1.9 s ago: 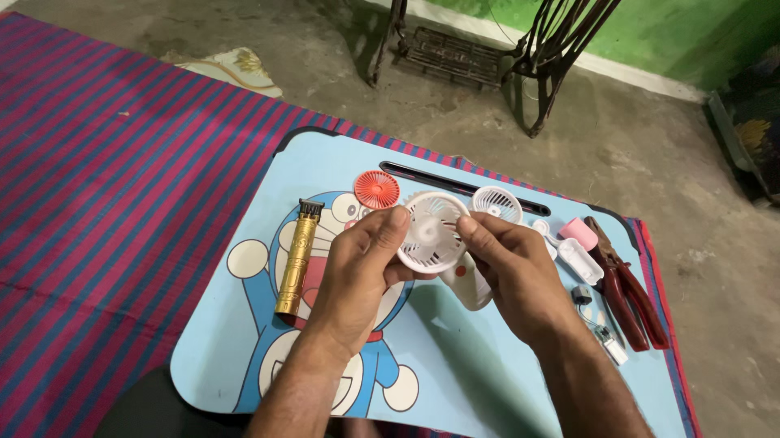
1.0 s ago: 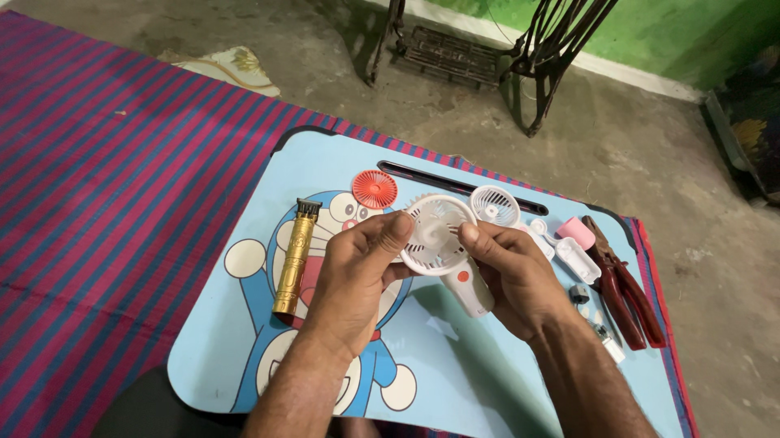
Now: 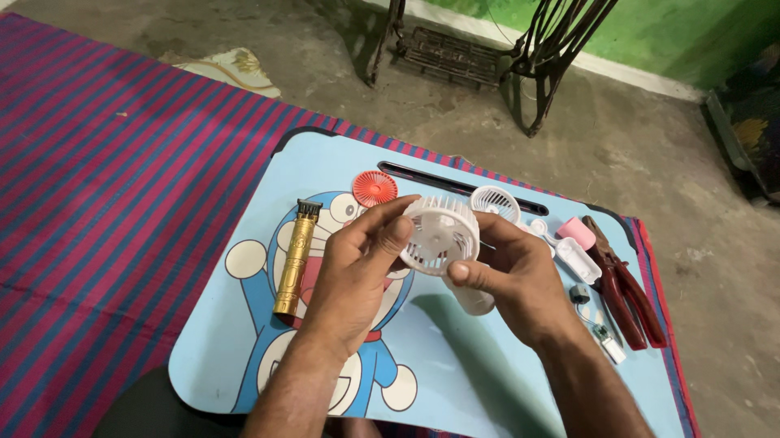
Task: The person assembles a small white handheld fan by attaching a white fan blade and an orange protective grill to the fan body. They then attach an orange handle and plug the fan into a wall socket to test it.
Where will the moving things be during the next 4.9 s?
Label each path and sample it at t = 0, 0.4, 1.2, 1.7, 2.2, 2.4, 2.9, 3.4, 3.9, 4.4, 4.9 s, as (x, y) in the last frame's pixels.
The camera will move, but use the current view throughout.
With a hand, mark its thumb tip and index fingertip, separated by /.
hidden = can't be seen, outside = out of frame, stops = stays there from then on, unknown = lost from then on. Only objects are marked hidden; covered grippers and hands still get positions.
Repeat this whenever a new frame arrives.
left hand: (405, 219)/(421, 203) (426, 233)/(422, 203) (422, 273)/(427, 190) (429, 268)/(433, 199) (427, 268)/(431, 202) (433, 262)/(433, 205) (439, 267)/(440, 214) (438, 270)/(441, 216) (439, 270)/(441, 215) (424, 250)/(410, 191) (435, 251)/(412, 197)
right hand: (452, 273)/(451, 227) (432, 281)/(452, 232) (457, 262)/(463, 225) (453, 268)/(454, 229) (453, 271)/(455, 231) (450, 275)/(452, 229) (451, 282)/(455, 228) (451, 281)/(453, 232) (449, 280)/(452, 233) (469, 259)/(467, 211) (463, 255)/(466, 212)

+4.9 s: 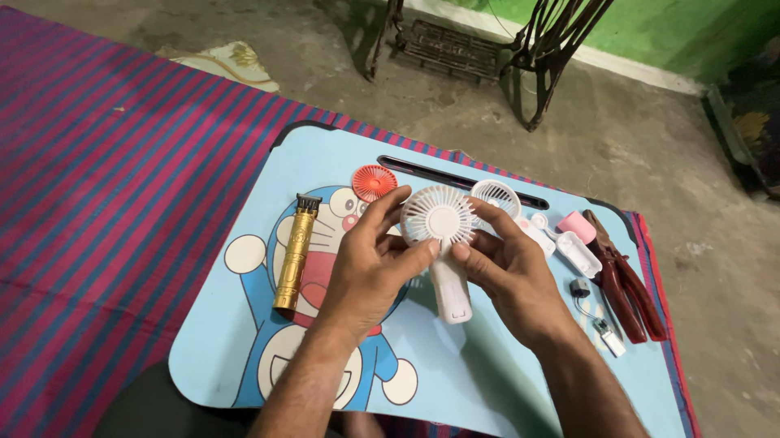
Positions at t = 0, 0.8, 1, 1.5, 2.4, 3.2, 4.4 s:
white handheld fan with orange button: (442, 237) (447, 242) (449, 242) (446, 245) (455, 248) (448, 250) (441, 255)
left hand: (432, 245)/(409, 191) (445, 256)/(427, 203) (446, 257)/(434, 203) (442, 259)/(433, 212) (444, 262)/(440, 211) (444, 266)/(435, 213) (448, 256)/(431, 211)
right hand: (461, 248)/(464, 205) (461, 261)/(476, 208) (458, 262)/(480, 207) (455, 270)/(479, 209) (468, 267)/(485, 210) (454, 275)/(479, 213) (453, 286)/(465, 220)

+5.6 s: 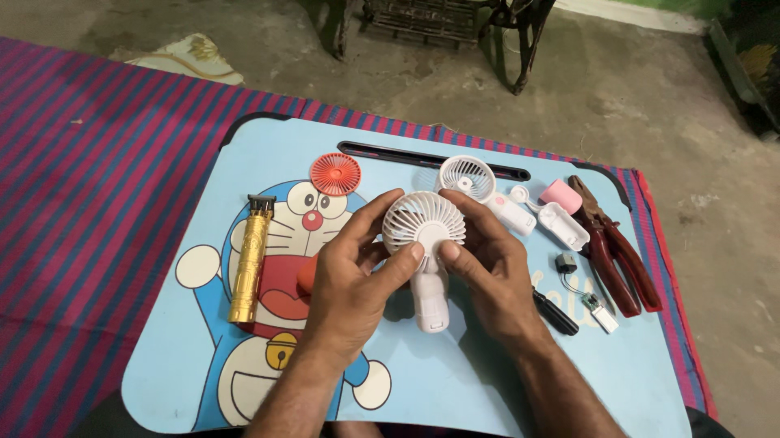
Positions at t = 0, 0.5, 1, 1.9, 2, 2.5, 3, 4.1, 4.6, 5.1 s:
white handheld fan with orange button: (427, 245) (424, 247) (423, 250) (421, 246) (419, 244) (411, 238) (436, 222) (426, 233) stops
left hand: (419, 251)/(400, 196) (420, 255)/(401, 202) (420, 251)/(402, 201) (410, 238)/(394, 196) (405, 235)/(389, 195) (396, 235)/(365, 199) (418, 249)/(379, 204) (431, 260)/(408, 207) (430, 265)/(410, 213) (428, 262)/(416, 214)
right hand: (447, 249)/(445, 198) (445, 250)/(444, 202) (442, 246)/(442, 207) (437, 252)/(441, 195) (438, 253)/(442, 196) (426, 263)/(435, 202) (469, 233)/(485, 196) (445, 258)/(452, 214) (444, 258)/(450, 217) (465, 239)/(449, 212)

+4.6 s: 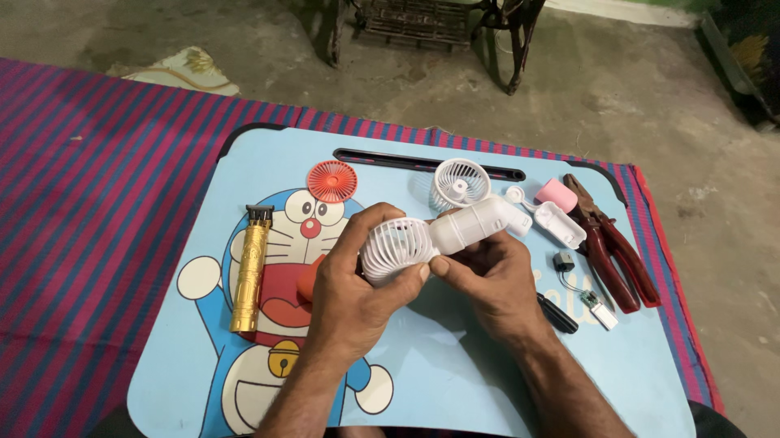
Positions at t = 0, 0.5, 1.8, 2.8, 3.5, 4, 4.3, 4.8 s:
white handheld fan with orange button: (419, 242) (424, 242) (408, 233) (410, 247) (406, 250) stops
left hand: (423, 273)/(402, 221) (422, 269)/(408, 223) (399, 273)/(363, 188) (374, 240)/(371, 208) (380, 267)/(380, 204) (393, 272)/(381, 212) (393, 275)/(379, 215) (398, 278)/(385, 220)
right hand: (438, 265)/(443, 224) (457, 245)/(442, 219) (452, 260)/(450, 223) (426, 273)/(434, 239) (432, 259)/(432, 237) (419, 262)/(427, 233) (412, 267)/(420, 237) (412, 268)/(420, 241)

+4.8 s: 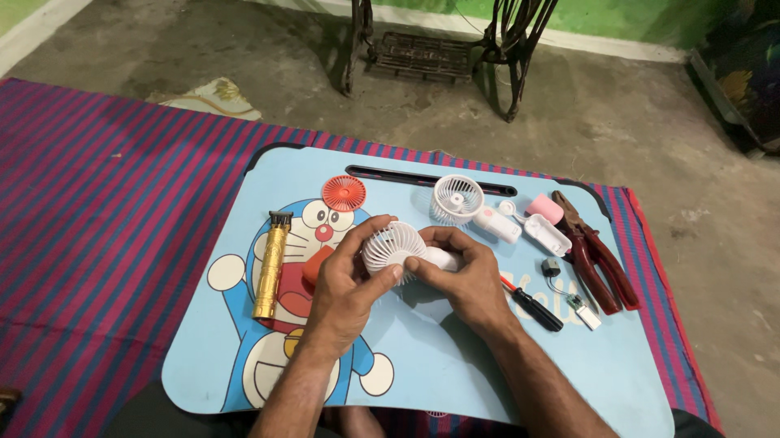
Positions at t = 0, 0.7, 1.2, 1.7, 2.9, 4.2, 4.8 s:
white handheld fan with orange button: (406, 253) (405, 254) (405, 255) (405, 252) (397, 249) (316, 245) (294, 240)
left hand: (399, 272)/(388, 222) (402, 275)/(386, 219) (401, 277)/(387, 219) (400, 272)/(381, 215) (386, 258)/(362, 218) (268, 247)/(301, 177) (222, 225)/(284, 176)
right hand: (411, 264)/(419, 242) (411, 265)/(417, 243) (412, 266)/(418, 242) (414, 265)/(422, 239) (432, 260)/(428, 232) (466, 248)/(449, 241) (433, 252)/(434, 240)

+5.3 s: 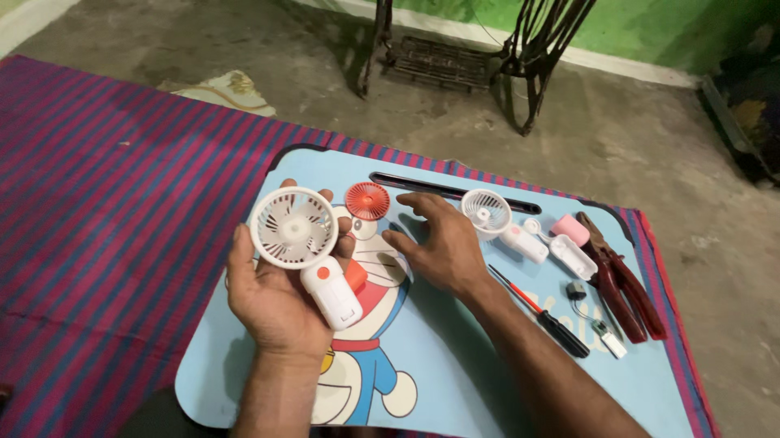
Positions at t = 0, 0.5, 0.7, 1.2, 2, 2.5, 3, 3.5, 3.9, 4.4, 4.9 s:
white handheld fan with orange button: (306, 246) (308, 247) (312, 247) (329, 249) (360, 254) (372, 247) (377, 245) (378, 248) (394, 254) stops
round orange fan grill: (367, 201) (367, 201) (365, 204) (392, 219) (419, 221) (437, 213) (437, 218) (426, 224) (416, 232) (420, 236) (419, 242)
left hand: (234, 227)/(292, 186) (238, 226)/(292, 186) (242, 226)/(295, 188) (265, 225)/(315, 191) (303, 228)/(350, 203) (318, 224)/(362, 205) (320, 224)/(360, 201) (325, 226)/(358, 200) (350, 231)/(372, 205) stops
right hand: (387, 237)/(401, 197) (353, 222)/(372, 183) (359, 225)/(375, 193) (384, 241)/(397, 207) (426, 228)/(428, 216) (458, 217)/(438, 223) (459, 220)/(446, 225) (455, 228)/(443, 219) (445, 235)/(435, 222) stops

